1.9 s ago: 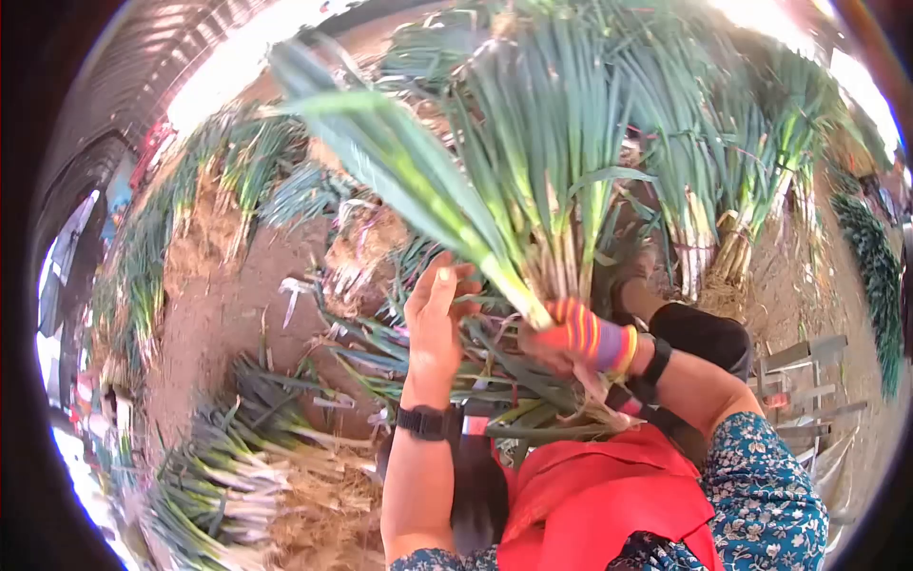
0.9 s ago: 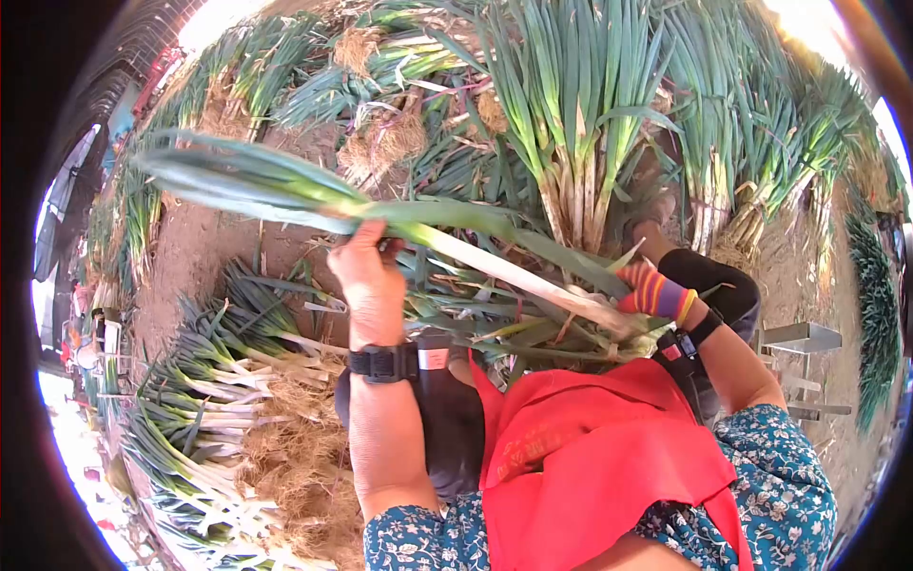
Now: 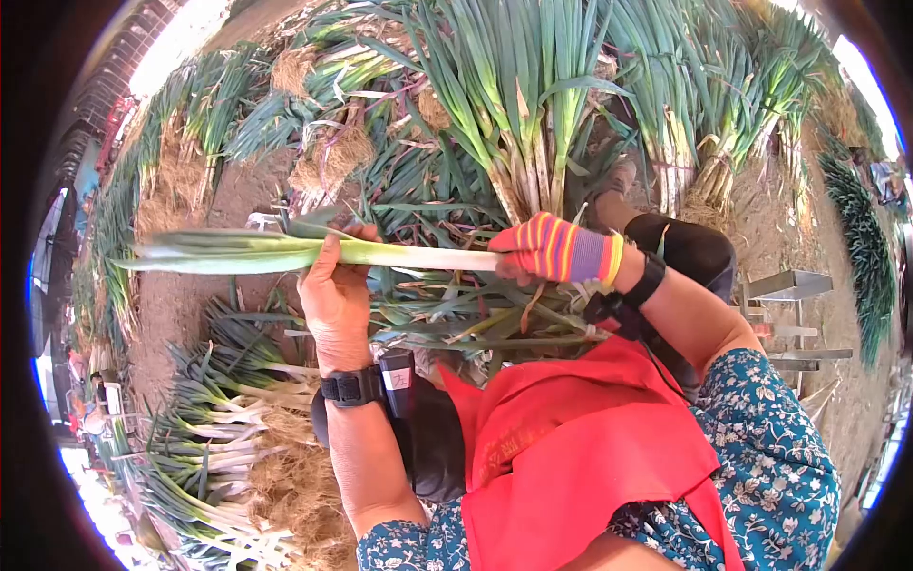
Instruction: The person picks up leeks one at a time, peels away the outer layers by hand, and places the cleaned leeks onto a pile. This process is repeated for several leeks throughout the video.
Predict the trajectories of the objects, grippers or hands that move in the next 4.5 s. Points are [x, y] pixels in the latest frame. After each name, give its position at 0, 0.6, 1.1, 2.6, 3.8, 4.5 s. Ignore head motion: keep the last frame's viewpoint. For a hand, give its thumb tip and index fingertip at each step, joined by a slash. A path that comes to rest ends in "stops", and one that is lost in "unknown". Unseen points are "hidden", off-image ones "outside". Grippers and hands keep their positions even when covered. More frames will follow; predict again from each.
thick leek with broad green leaves: [364, 253] [399, 244] [371, 255] [314, 299] [325, 324] [333, 342]
left hand: [327, 237]/[338, 229] [388, 230]/[393, 204] [366, 225]/[369, 232] [231, 287]/[278, 273] [405, 306]/[388, 295] [404, 304]/[390, 297]
right hand: [501, 268]/[502, 259] [420, 246]/[401, 225] [398, 287]/[393, 259] [514, 255]/[526, 252] [500, 317]/[513, 299] [513, 310]/[501, 277]

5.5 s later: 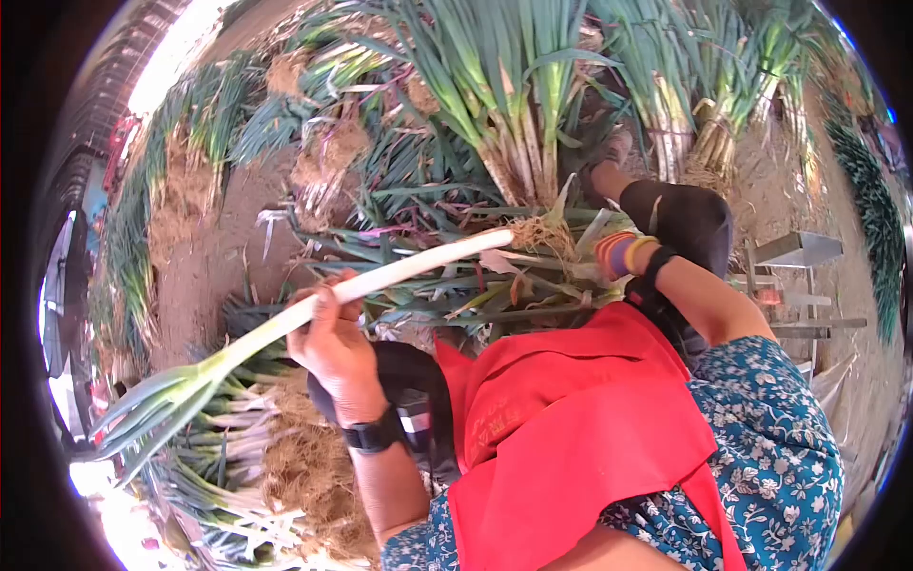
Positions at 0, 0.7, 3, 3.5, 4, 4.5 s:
thick leek with broad green leaves: [302, 313] [283, 344] hidden hidden hidden hidden
slender leek with long green leaves: hidden hidden hidden [471, 129] [448, 120] [392, 148]
left hand: [327, 290]/[325, 287] [286, 336]/[275, 330] [193, 519]/[188, 513] [392, 183]/[395, 180] [432, 144]/[431, 145] [375, 148]/[382, 145]
right hand: [609, 274]/[604, 265] [564, 222]/[564, 207] [502, 265]/[502, 257] [504, 173]/[514, 161] [482, 190]/[481, 188] [483, 246]/[486, 248]

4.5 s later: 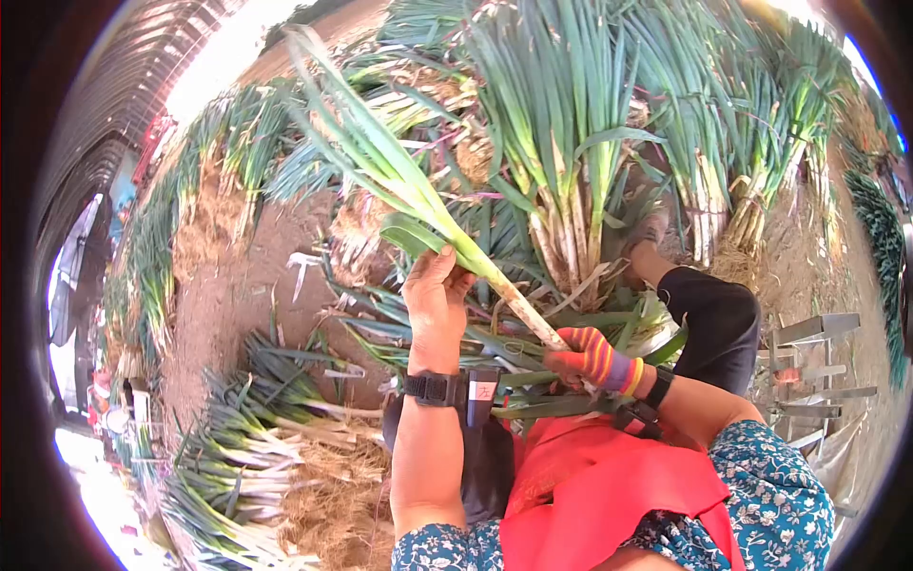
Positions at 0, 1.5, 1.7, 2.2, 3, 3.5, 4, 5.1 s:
slender leek with long green leaves: [464, 248] [386, 326] [395, 331] [413, 337] [410, 343] [374, 351] [390, 356] [400, 346]
left hand: [447, 248]/[452, 243] [396, 312]/[408, 316] [403, 321]/[413, 323] [420, 331]/[433, 334] [404, 335]/[421, 334] [354, 335]/[360, 336] [335, 351]/[360, 336] [356, 337]/[372, 331]
right hand: [548, 357]/[549, 357] [505, 383]/[511, 348] [485, 377]/[494, 359] [503, 378]/[507, 368] [564, 362]/[564, 351] [564, 349]/[564, 306] [541, 386]/[530, 360] [566, 329]/[559, 303]

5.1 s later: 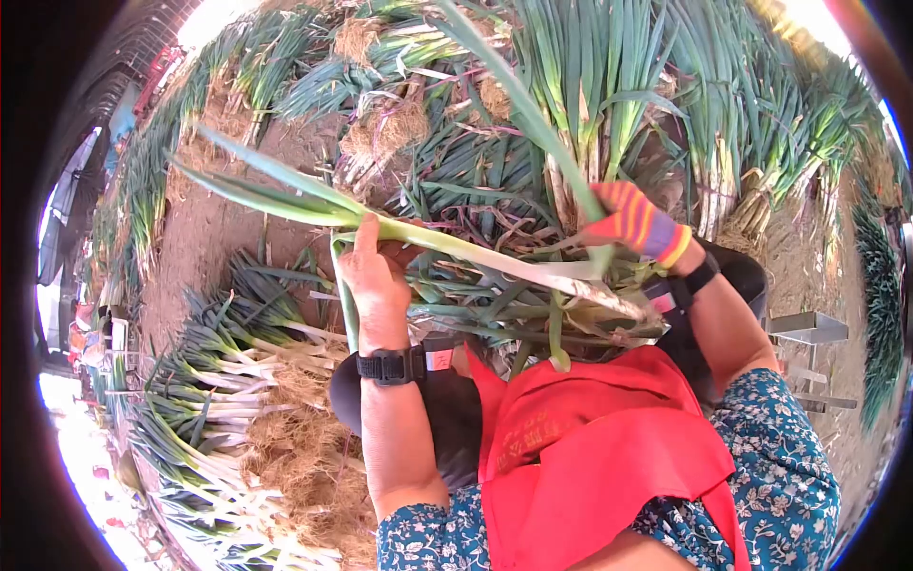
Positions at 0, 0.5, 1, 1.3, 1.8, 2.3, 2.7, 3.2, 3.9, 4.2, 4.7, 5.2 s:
slender leek with long green leaves: [414, 234] [397, 228] [380, 232] [401, 181] [400, 185] [460, 212] [416, 228] [412, 267] [372, 319] [308, 351] [192, 446] hidden
left hand: [369, 217]/[385, 216] [387, 223]/[400, 221] [459, 272]/[458, 272] [490, 269]/[493, 263] [509, 271]/[520, 276] [518, 259]/[528, 250] [559, 313]/[560, 309] [514, 273]/[511, 261] [357, 317]/[353, 312] [301, 343]/[300, 336] [241, 429]/[241, 420] [183, 509]/[178, 494]
right hand: [589, 242]/[584, 217] [556, 289]/[560, 260] [542, 312]/[552, 298] [555, 323]/[562, 306] [578, 330]/[573, 314] [600, 346]/[588, 337] [584, 314]/[584, 271] [573, 292]/[568, 270] [663, 250]/[666, 241] [598, 284]/[588, 253] [560, 294]/[556, 288] [556, 287]/[555, 274]

